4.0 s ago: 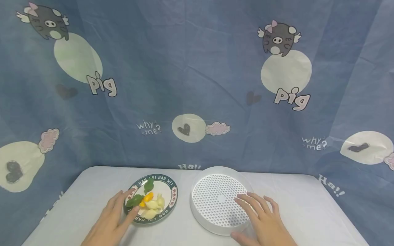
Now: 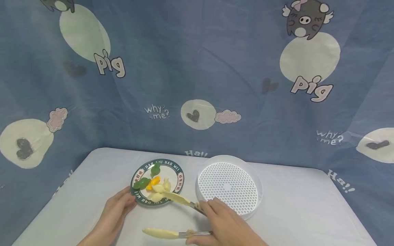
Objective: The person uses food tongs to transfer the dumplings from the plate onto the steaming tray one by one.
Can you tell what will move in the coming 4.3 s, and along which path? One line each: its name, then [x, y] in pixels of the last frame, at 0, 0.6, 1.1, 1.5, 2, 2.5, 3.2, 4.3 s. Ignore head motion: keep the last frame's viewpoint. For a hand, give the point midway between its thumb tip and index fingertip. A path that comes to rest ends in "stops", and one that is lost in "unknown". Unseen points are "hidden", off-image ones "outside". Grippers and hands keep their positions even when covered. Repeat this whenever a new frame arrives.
yellow-tipped food tongs: [182, 219] [179, 210] [174, 204] [173, 203] [174, 200] [174, 201] [174, 201] [201, 186]
pale cream dumpling: [155, 197] [155, 197] [155, 197] [155, 197] [155, 197] [155, 195] [155, 194] [184, 174]
right hand: [186, 220] [180, 217] [176, 210] [176, 209] [176, 208] [177, 208] [179, 208] [203, 192]

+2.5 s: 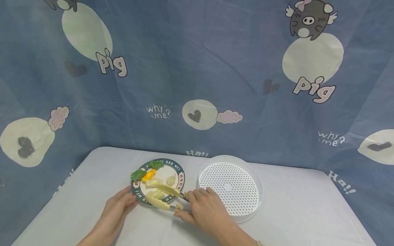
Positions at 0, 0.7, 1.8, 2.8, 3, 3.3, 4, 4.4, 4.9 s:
yellow-tipped food tongs: [175, 201] [175, 201] [202, 186] [223, 184] [222, 184] [214, 185] [192, 188] [185, 190] [182, 190]
pale cream dumpling: [156, 195] [156, 194] [185, 174] [203, 180] stops
right hand: [178, 208] [179, 208] [204, 193] [224, 192] [223, 192] [215, 192] [195, 197] [187, 195] [183, 195]

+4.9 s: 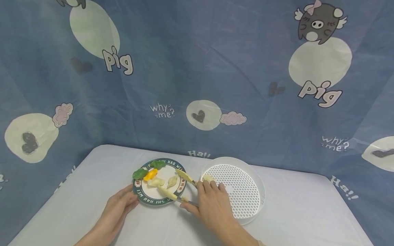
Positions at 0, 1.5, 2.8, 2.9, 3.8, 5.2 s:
yellow-tipped food tongs: [184, 191] [187, 189] [228, 178] [228, 178] [226, 178] [180, 191]
pale cream dumpling: [172, 181] [174, 179] [214, 164] [214, 164] [218, 175] [218, 175]
right hand: [185, 196] [188, 192] [227, 183] [227, 184] [225, 185] [181, 195]

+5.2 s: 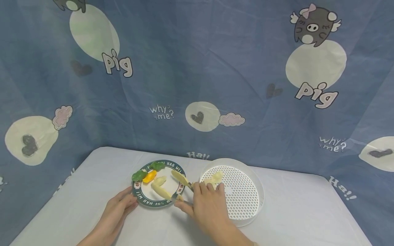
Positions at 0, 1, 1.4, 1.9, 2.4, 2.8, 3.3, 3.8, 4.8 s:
yellow-tipped food tongs: [179, 192] [173, 193] [173, 193] [172, 193] [172, 192] [175, 192] [186, 186] [202, 183] [227, 180]
pale cream dumpling: [159, 181] [159, 181] [159, 181] [159, 181] [159, 181] [160, 181] [170, 174] [185, 170] [211, 166]
right hand: [181, 196] [173, 196] [173, 196] [171, 194] [173, 195] [175, 195] [186, 191] [202, 190] [224, 185]

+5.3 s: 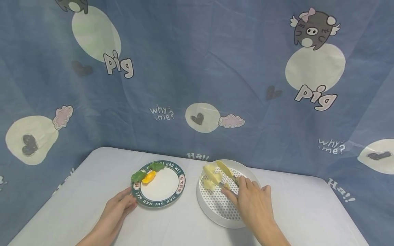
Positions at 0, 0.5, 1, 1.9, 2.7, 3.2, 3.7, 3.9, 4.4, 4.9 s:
yellow-tipped food tongs: [226, 180] [225, 182] [216, 184] [193, 187] [172, 192] [164, 188] [162, 187] [163, 187] [165, 188] [169, 194]
orange dumpling: [149, 178] [149, 178] [149, 178] [149, 178] [149, 178] [149, 178] [149, 178] [150, 177] [151, 179] [155, 183]
right hand: [225, 189] [223, 188] [215, 189] [194, 194] [172, 195] [164, 188] [162, 188] [163, 188] [166, 191] [169, 194]

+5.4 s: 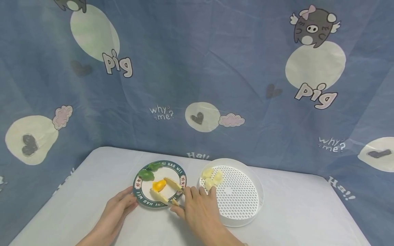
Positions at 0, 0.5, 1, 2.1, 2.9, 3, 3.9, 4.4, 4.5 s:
yellow-tipped food tongs: [175, 197] [181, 193] [193, 187] [236, 179] [247, 178] [247, 178] [221, 180] [202, 181] [198, 183]
orange dumpling: [159, 185] [166, 182] [178, 174] [220, 163] [232, 168] [226, 176] stops
right hand: [174, 198] [181, 196] [193, 192] [233, 185] [245, 186] [245, 185] [220, 186] [201, 187] [198, 189]

